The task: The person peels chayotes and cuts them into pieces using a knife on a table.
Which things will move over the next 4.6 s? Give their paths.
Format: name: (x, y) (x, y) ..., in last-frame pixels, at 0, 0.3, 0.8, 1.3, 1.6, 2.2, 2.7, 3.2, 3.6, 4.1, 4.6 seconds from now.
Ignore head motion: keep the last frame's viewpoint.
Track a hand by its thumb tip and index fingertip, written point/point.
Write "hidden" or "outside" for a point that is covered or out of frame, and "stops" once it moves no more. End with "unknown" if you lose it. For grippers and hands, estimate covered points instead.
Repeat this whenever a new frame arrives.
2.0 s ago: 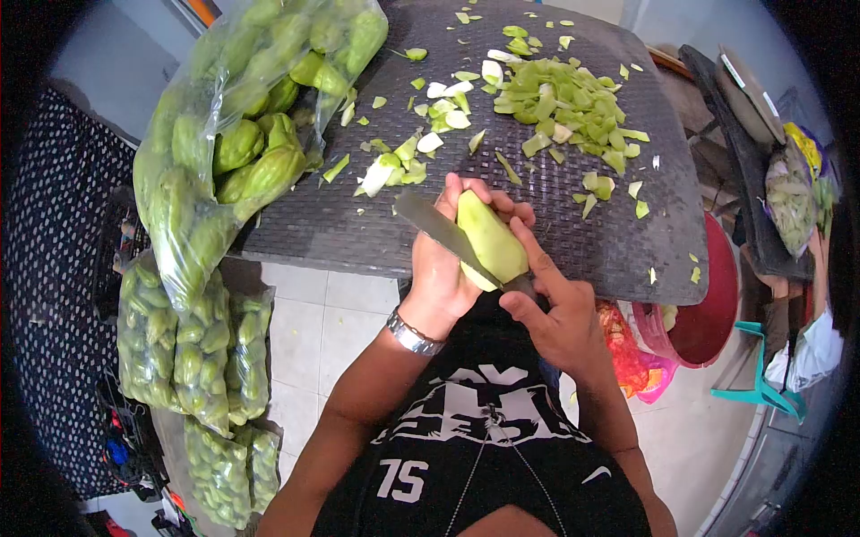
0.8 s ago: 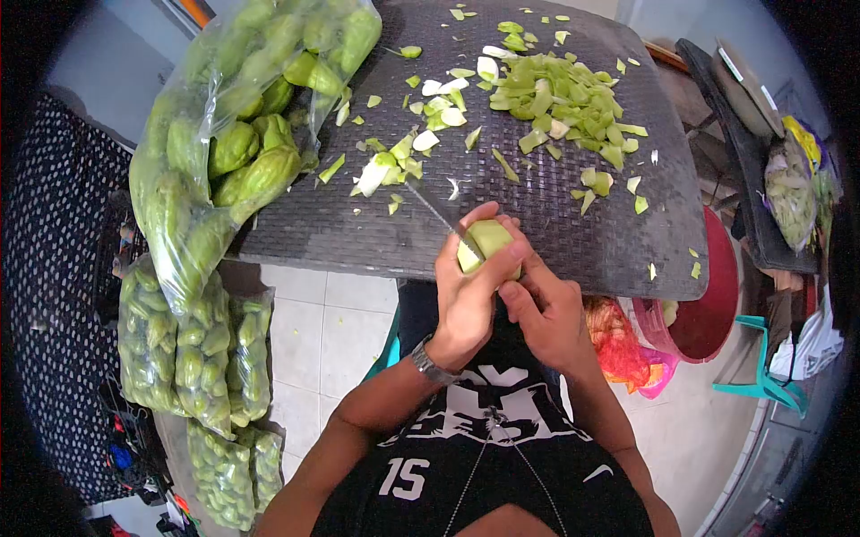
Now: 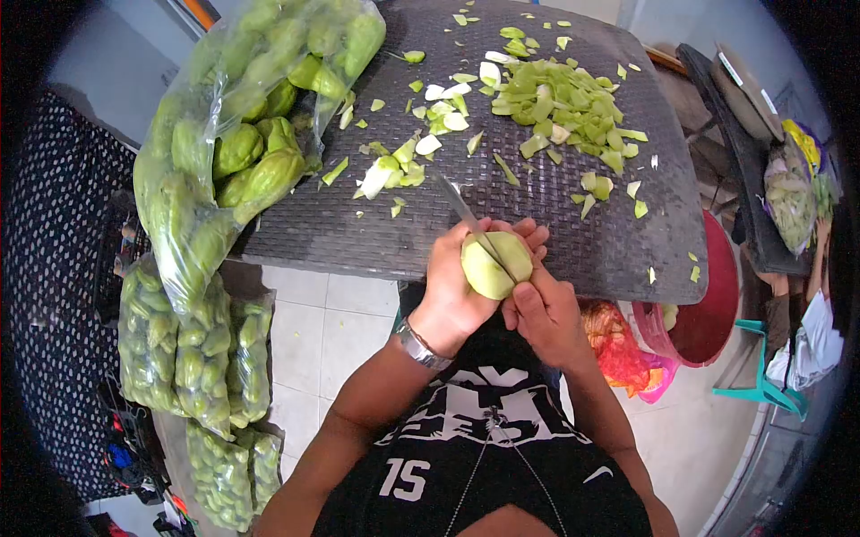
large kitchen knife with black handle: (489, 246) (498, 273) (450, 269) (446, 284) (441, 281) (453, 257) (518, 247) (527, 231) (570, 168) (561, 190) (545, 219)
peeled chayote: (494, 263) (500, 272) (501, 261) (492, 267) (489, 271) (490, 263) (480, 235) (488, 233) (439, 202) (390, 190) (444, 199)
left hand: (481, 217)/(508, 221) (463, 206)/(522, 217) (498, 297)/(507, 229) (515, 291)/(495, 242) (508, 297)/(493, 246) (502, 278)/(494, 240) (488, 229)/(487, 215) (496, 228)/(495, 217) (458, 190)/(452, 186) (393, 166)/(399, 153) (401, 171)/(447, 153)
right hand: (512, 283)/(509, 232) (514, 299)/(513, 242) (516, 315)/(561, 218) (504, 316)/(524, 218) (514, 315)/(525, 228) (520, 304)/(559, 209) (511, 274)/(564, 263) (525, 256)/(578, 245) (580, 205)/(616, 222) (553, 232)/(533, 237) (513, 283)/(519, 248)

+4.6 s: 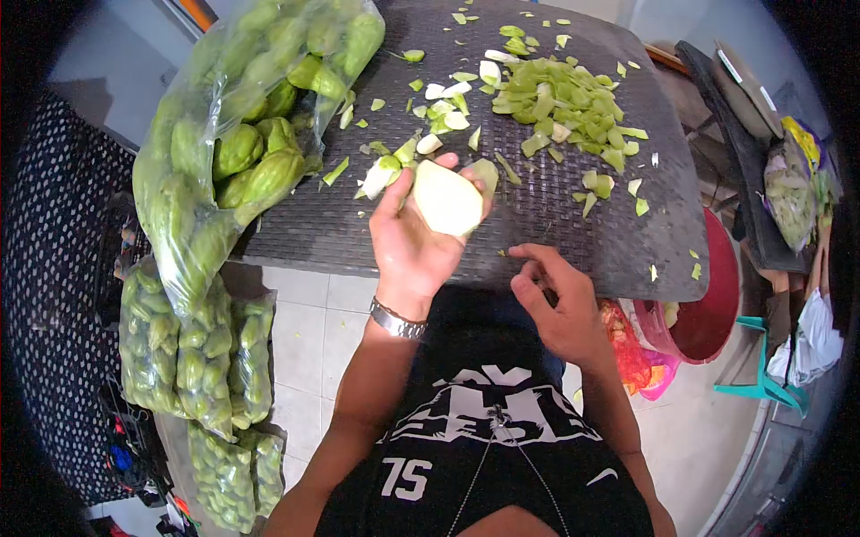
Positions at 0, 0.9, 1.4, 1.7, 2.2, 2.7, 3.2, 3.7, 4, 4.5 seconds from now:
large kitchen knife with black handle: (548, 219) (518, 269) (514, 269) (511, 267) (522, 266) (500, 271) (504, 269) (501, 267) (496, 266) (489, 259)
peeled chayote: (446, 199) (452, 205) (463, 207) (469, 207) (475, 210) (470, 201) (470, 199) (475, 205) (482, 217) (479, 219)
left hand: (403, 171)/(449, 153) (420, 165)/(458, 167) (434, 165)/(477, 170) (426, 170)/(488, 174) (428, 169)/(487, 171) (430, 165)/(468, 163) (427, 163)/(463, 164) (430, 173)/(467, 171) (434, 189)/(474, 183) (439, 182)/(475, 183)
right hand: (516, 282)/(522, 247) (533, 311)/(533, 255) (531, 307)/(532, 250) (528, 304)/(529, 251) (537, 310)/(536, 257) (530, 323)/(523, 277) (533, 321)/(527, 279) (533, 315)/(527, 272) (529, 307)/(523, 265) (510, 301)/(509, 257)

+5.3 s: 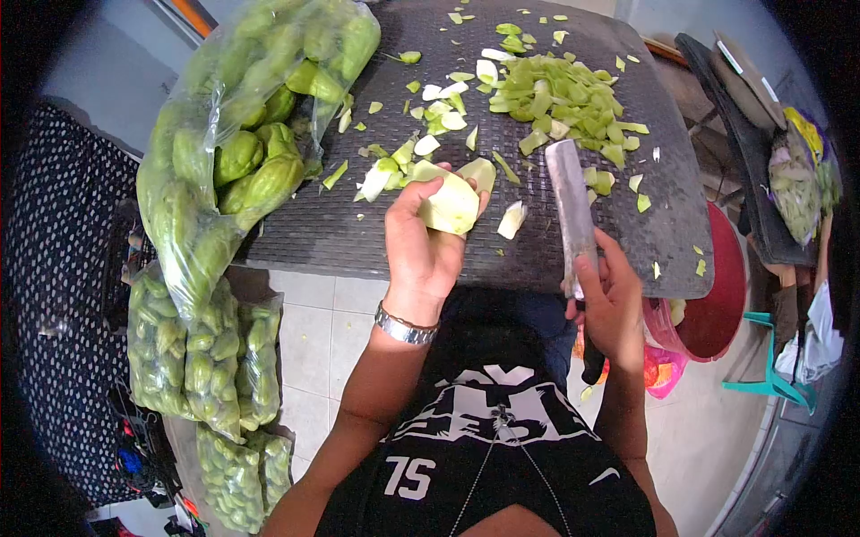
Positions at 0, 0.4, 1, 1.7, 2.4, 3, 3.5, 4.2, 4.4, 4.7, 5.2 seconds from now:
large kitchen knife with black handle: (578, 235) (526, 266) (516, 265) (519, 278) (501, 251) (487, 258) (480, 258) (519, 258) (521, 255) (521, 260) (516, 266)
left hand: (428, 173)/(445, 167) (414, 168)/(455, 168) (421, 168)/(461, 172) (418, 166)/(468, 171) (419, 167)/(457, 159) (401, 178)/(441, 169) (385, 193)/(445, 185) (378, 161)/(436, 153) (416, 162)/(460, 166) (423, 156)/(468, 165) (414, 154)/(468, 163)
right hand: (579, 262)/(582, 232) (548, 307)/(546, 250) (538, 308)/(534, 249) (537, 317)/(533, 262) (549, 323)/(523, 264) (544, 325)/(499, 272) (540, 315)/(490, 271) (533, 319)/(536, 253) (539, 301)/(544, 243) (538, 305)/(541, 248) (527, 312)/(528, 254)

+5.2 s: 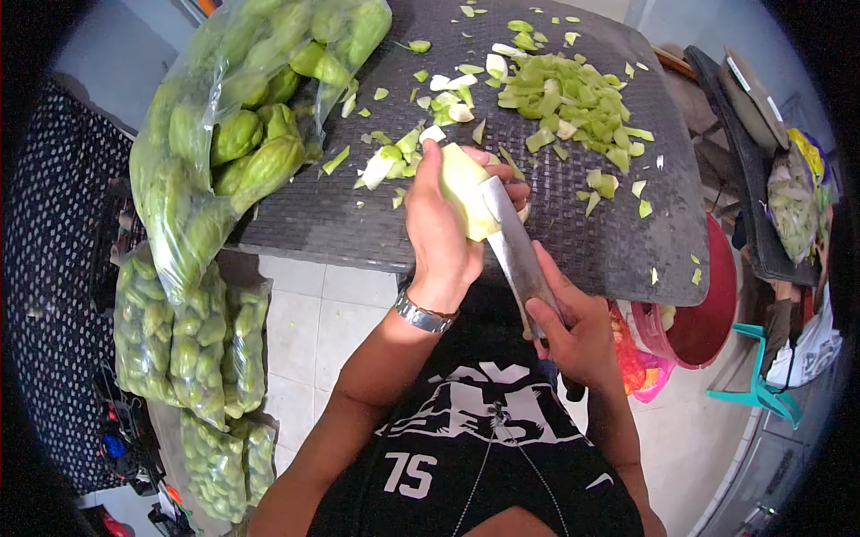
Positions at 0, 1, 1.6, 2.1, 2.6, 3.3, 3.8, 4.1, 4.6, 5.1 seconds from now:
large kitchen knife with black handle: (520, 263) (607, 258) (591, 264) (573, 265) (558, 278) (609, 265) (569, 261) (544, 260) (538, 252) (533, 257)
peeled chayote: (468, 192) (434, 76) (494, 105) (477, 130) (620, 137) hidden hidden hidden hidden hidden
peeled chayote half: (491, 166) (491, 166) (491, 166) (491, 166) (491, 166) (486, 179) (497, 163) (473, 168) (480, 182) (474, 178)
left hand: (425, 142)/(480, 155) (471, 74)/(432, 63) (486, 73)/(510, 82) (476, 100)/(494, 105) (612, 104)/(623, 109) (490, 185)/(466, 157) (483, 141)/(503, 127) (444, 133)/(481, 130) (448, 138)/(485, 143) (434, 136)/(477, 144)
right hand: (529, 310)/(533, 252) (611, 273)/(621, 234) (592, 279)/(601, 241) (572, 284)/(584, 241) (558, 296)/(565, 256) (617, 274)/(604, 269) (566, 301)/(577, 252) (544, 305)/(562, 237) (544, 290)/(559, 228) (538, 301)/(553, 241)

